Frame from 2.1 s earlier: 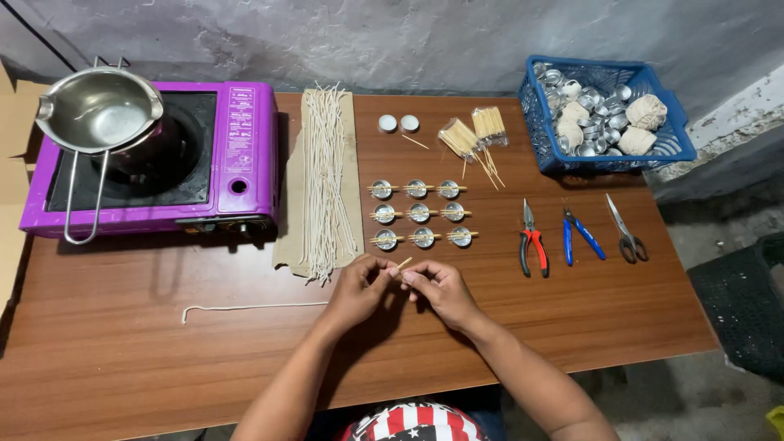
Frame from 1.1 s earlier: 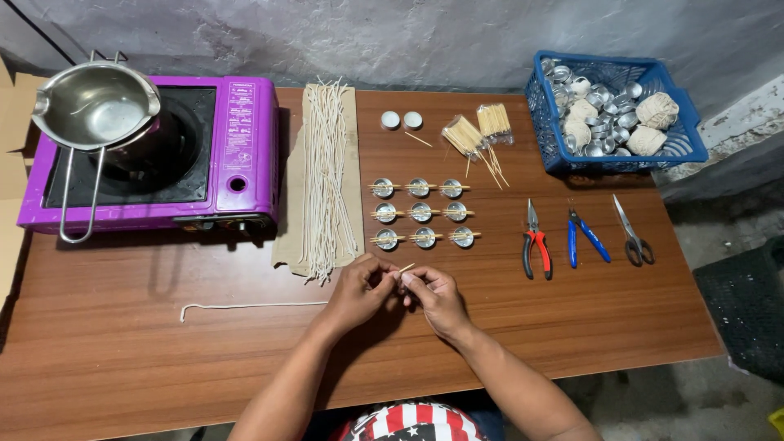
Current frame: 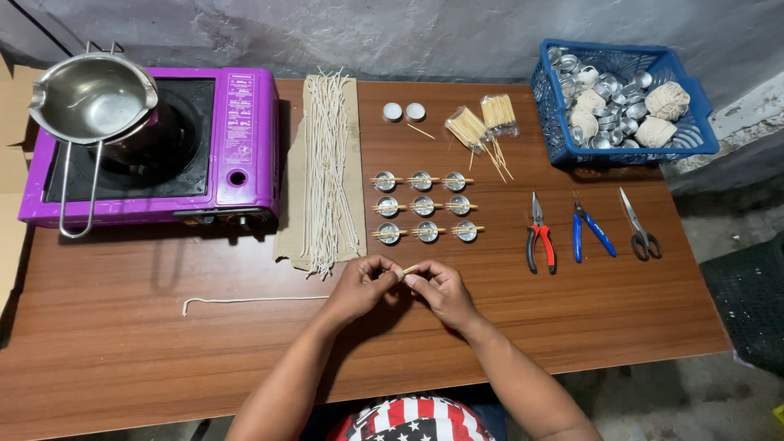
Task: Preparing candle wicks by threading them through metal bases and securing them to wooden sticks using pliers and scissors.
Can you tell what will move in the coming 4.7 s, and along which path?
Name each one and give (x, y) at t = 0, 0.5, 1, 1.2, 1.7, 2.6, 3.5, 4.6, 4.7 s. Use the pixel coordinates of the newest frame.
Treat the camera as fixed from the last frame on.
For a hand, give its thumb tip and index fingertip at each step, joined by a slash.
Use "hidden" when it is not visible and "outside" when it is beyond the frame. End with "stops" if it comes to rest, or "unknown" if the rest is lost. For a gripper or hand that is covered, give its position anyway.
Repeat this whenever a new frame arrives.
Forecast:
pair of thin wooden sticks: (405, 271) (411, 297) (401, 278) (397, 269) (406, 270) (410, 294) (408, 272) (412, 299) (410, 293)
left hand: (399, 275)/(402, 274) (407, 300)/(410, 299) (400, 280)/(395, 283) (395, 271)/(394, 274) (402, 273)/(403, 272) (406, 296)/(409, 296) (404, 274)/(406, 276) (411, 301)/(411, 303) (410, 293)/(408, 297)
right hand: (407, 279)/(407, 274) (413, 288)/(414, 289) (409, 278)/(416, 283) (403, 274)/(403, 272) (412, 278)/(409, 277) (414, 288)/(418, 285) (416, 280)/(414, 277) (416, 294)/(421, 289) (418, 289)/(423, 287)

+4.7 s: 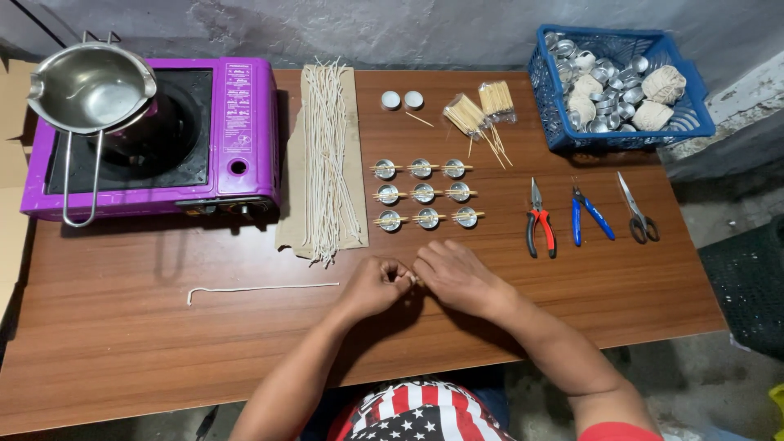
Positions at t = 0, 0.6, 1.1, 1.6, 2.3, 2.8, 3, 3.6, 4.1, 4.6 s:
blue-handled wire cutters: (586, 212) (586, 212) (586, 212) (586, 212) (586, 212) (586, 212) (586, 212) (586, 212) (580, 204) (500, 264)
pair of thin wooden sticks: (412, 278) (409, 260) (417, 261) (417, 259) (417, 260) (417, 258) (417, 259) (413, 260) (411, 254) (406, 248)
left hand: (412, 279)/(410, 283) (409, 262)/(411, 264) (412, 263)/(415, 262) (409, 264)/(412, 265) (411, 266)/(414, 261) (410, 260)/(415, 257) (412, 264)/(416, 262) (409, 264)/(411, 263) (406, 257)/(407, 258) (403, 251)/(406, 253)
right hand: (419, 273)/(424, 272) (420, 265)/(418, 264) (422, 266)/(423, 265) (422, 267)/(422, 264) (423, 256)/(422, 258) (420, 267)/(420, 261) (419, 269)/(419, 263) (539, 223)/(546, 215) (567, 217)/(597, 204) (516, 271)/(482, 247)

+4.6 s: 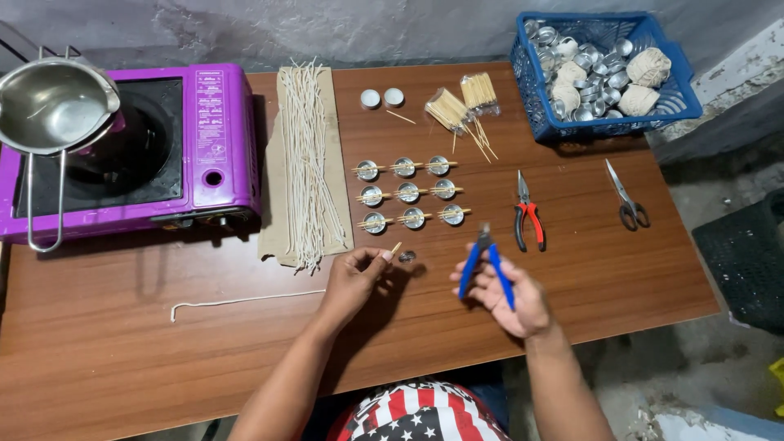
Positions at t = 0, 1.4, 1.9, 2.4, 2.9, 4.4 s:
blue-handled wire cutters: (486, 263) (412, 297) (412, 297) (416, 301) (547, 216) (570, 204)
right hand: (504, 269)/(469, 246) (420, 291)/(403, 290) (418, 291)/(398, 290) (423, 292)/(398, 295) (542, 230)/(547, 207) (414, 257)/(410, 256)

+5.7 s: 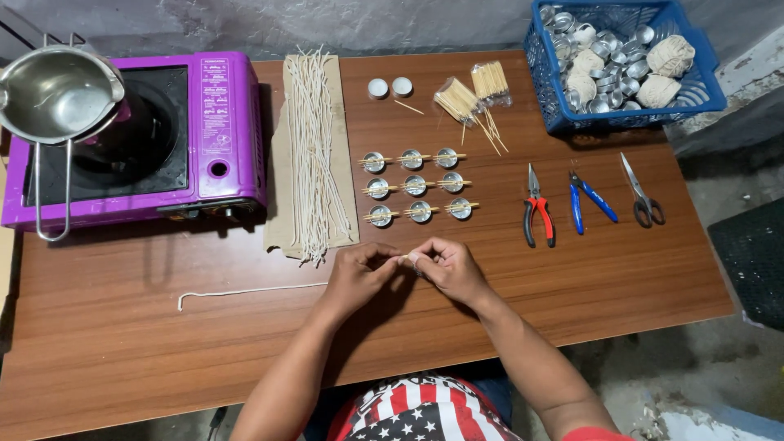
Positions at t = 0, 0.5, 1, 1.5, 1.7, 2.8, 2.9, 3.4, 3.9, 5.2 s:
right hand: (415, 260)/(408, 253) (417, 260)/(411, 254) (411, 261)/(404, 256) (413, 261)/(407, 257) (411, 261)/(406, 257) (413, 258)/(409, 251) (413, 257)/(409, 251) (415, 258)/(410, 251) (415, 258)/(410, 251) (529, 216)/(544, 220)

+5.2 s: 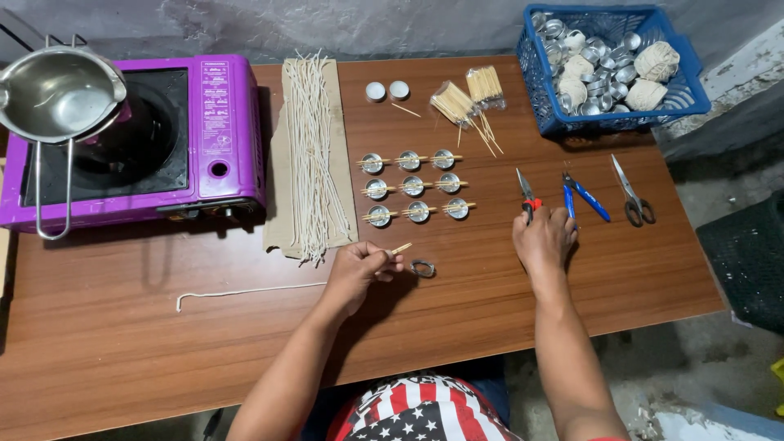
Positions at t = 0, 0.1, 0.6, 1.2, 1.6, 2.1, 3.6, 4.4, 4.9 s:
red and black needle-nose pliers: (532, 206) (535, 206) (444, 294) (430, 294) stops
right hand: (523, 217)/(538, 221) (533, 216)/(542, 225) (458, 302)/(438, 299) (442, 303)/(431, 311) (440, 300)/(426, 307) (440, 303)/(422, 302) (440, 300)/(432, 312) (438, 297)/(430, 310) (438, 297)/(425, 305)

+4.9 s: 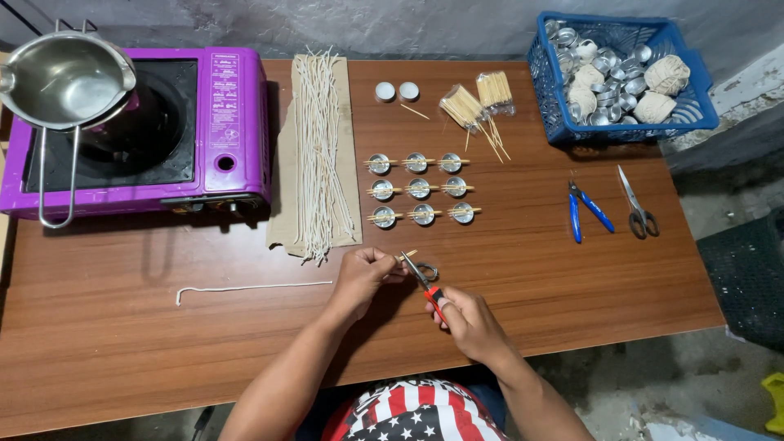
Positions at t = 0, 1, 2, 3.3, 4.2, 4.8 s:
red and black needle-nose pliers: (434, 294) (432, 292) (438, 292) (457, 295) (543, 220) (548, 228)
pair of thin wooden sticks: (403, 256) (402, 254) (403, 256) (409, 259) (406, 256) (408, 278)
left hand: (397, 259)/(395, 268) (396, 259)/(395, 267) (397, 258)/(394, 264) (399, 261)/(394, 268) (399, 263)/(399, 261) (413, 282)/(412, 277)
right hand: (442, 301)/(427, 309) (441, 301)/(420, 301) (445, 299)/(437, 312) (460, 305)/(466, 318) (522, 233)/(540, 231) (432, 275)/(428, 271)

